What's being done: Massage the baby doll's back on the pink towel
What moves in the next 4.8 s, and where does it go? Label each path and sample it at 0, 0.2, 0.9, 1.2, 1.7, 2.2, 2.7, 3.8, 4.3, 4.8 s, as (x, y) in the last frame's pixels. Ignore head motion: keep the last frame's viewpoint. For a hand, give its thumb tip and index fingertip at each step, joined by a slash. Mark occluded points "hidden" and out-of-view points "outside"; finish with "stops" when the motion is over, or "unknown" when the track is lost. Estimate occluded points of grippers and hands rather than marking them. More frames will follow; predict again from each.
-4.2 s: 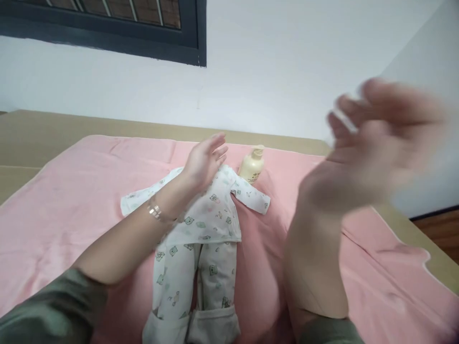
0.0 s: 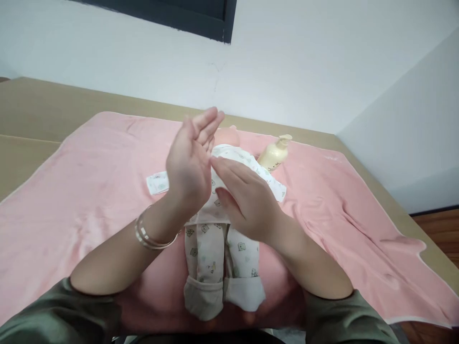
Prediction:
left hand: (183, 121)/(214, 110) (208, 135)/(219, 131) (213, 151)/(221, 154) (211, 151)/(220, 153) (214, 152)/(222, 155) (216, 154)/(220, 151) (222, 157)/(224, 150) (223, 165)/(222, 154) (218, 158)/(218, 149) (224, 162)/(222, 152)
right hand: (219, 190)/(201, 163) (220, 179)/(209, 158) (222, 172)/(225, 155) (222, 165)/(222, 151) (222, 166)/(221, 152) (222, 161)/(216, 151) (227, 168)/(229, 153) (232, 159)/(234, 147) (230, 162)/(231, 152) (229, 159)/(234, 149)

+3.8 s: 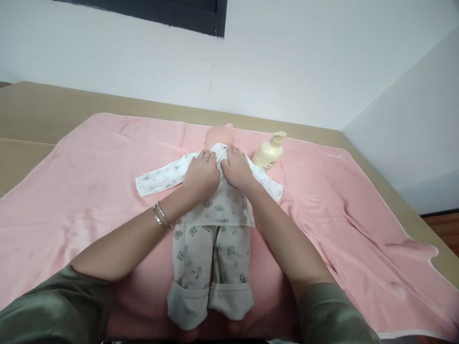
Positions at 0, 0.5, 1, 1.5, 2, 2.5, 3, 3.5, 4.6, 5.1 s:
left hand: (214, 165)/(215, 154) (210, 157)/(211, 148) (215, 161)/(214, 151) (214, 156)/(212, 154) (217, 166)/(219, 158) (217, 166)/(218, 160) (211, 158)/(214, 165) (214, 157)/(215, 158) (211, 167)/(211, 163) (208, 159)/(208, 160)
right hand: (225, 158)/(228, 146) (221, 162)/(224, 151) (221, 159)/(227, 148) (223, 162)/(230, 152) (224, 157)/(229, 148) (222, 163)/(218, 153) (216, 168)/(216, 155) (220, 160)/(227, 148) (220, 163)/(225, 150) (217, 172)/(218, 157)

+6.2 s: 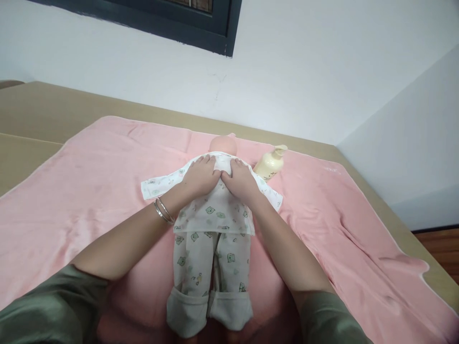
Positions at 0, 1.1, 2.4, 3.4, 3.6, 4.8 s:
left hand: (216, 168)/(216, 159) (216, 165)/(215, 157) (219, 171)/(217, 164) (217, 171)/(215, 172) (218, 177)/(219, 176) (213, 162)/(218, 158)

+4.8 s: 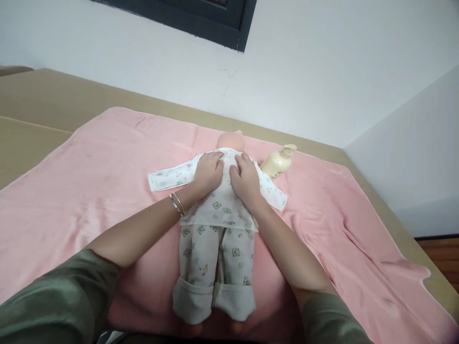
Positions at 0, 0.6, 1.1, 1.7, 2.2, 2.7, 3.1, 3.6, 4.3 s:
left hand: (220, 159)/(225, 155) (220, 159)/(227, 159) (220, 160)/(226, 156) (221, 160)/(227, 159) (221, 159)/(227, 158) (223, 160)/(226, 155) (240, 169)/(245, 160) (265, 127)/(279, 129) (240, 142)/(251, 145)
right hand: (234, 165)/(233, 154) (229, 167)/(221, 154) (228, 169)/(221, 159) (226, 169)/(221, 159) (226, 170)/(222, 158) (229, 172)/(223, 166) (297, 144)/(290, 131) (282, 135)/(290, 122) (272, 140)/(270, 140)

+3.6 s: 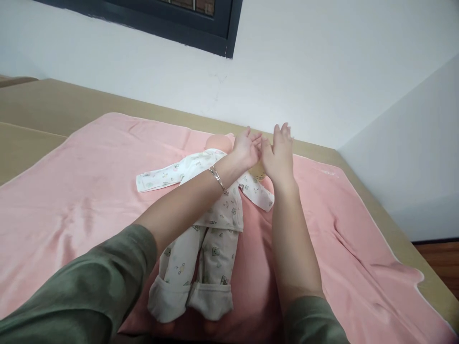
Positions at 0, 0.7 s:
left hand: (249, 127)/(264, 129) (222, 142)/(235, 145)
right hand: (263, 135)/(272, 122) (256, 140)/(256, 141)

